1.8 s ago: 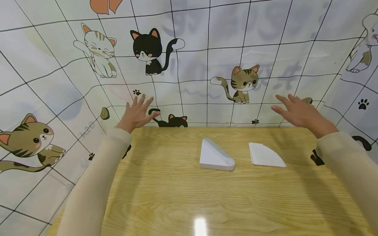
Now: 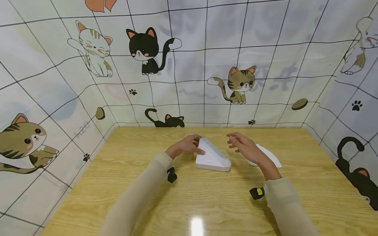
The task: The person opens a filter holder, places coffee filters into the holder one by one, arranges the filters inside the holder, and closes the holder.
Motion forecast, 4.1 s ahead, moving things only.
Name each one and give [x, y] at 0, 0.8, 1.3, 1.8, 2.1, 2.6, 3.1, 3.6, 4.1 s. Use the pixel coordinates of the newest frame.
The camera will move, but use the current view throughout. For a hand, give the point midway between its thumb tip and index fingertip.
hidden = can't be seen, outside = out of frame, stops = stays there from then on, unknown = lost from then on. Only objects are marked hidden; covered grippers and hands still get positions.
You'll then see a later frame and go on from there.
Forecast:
left hand: [206, 145] [206, 142] [205, 139] [205, 144] [205, 149] [205, 152] [205, 155] [205, 157] [206, 158]
right hand: [231, 137] [233, 136] [229, 137] [224, 138] [219, 139] [212, 139] [207, 142] [203, 144] [200, 149]

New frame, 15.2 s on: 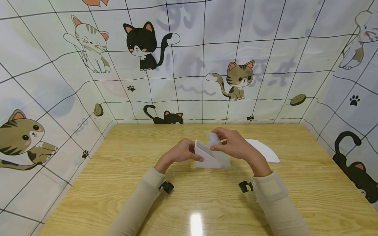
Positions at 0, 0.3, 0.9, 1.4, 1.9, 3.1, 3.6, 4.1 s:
right hand: [213, 142] [213, 142] [214, 142] [216, 142] [217, 142] [220, 142] stops

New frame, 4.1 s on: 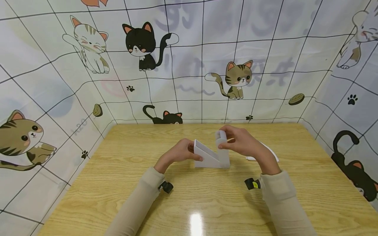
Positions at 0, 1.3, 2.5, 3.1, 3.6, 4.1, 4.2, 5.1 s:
right hand: [221, 141] [224, 141] [227, 141] [229, 142] [231, 142] [232, 142] [232, 142] [236, 142]

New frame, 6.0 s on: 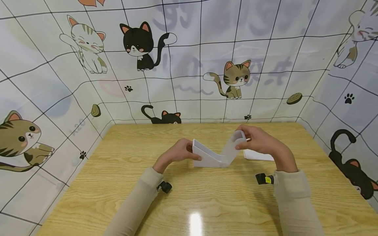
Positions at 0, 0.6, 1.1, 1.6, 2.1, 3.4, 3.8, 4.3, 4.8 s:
right hand: [237, 143] [239, 143] [241, 144] [242, 144] [244, 145] [247, 149] [248, 148] [247, 148] [256, 148]

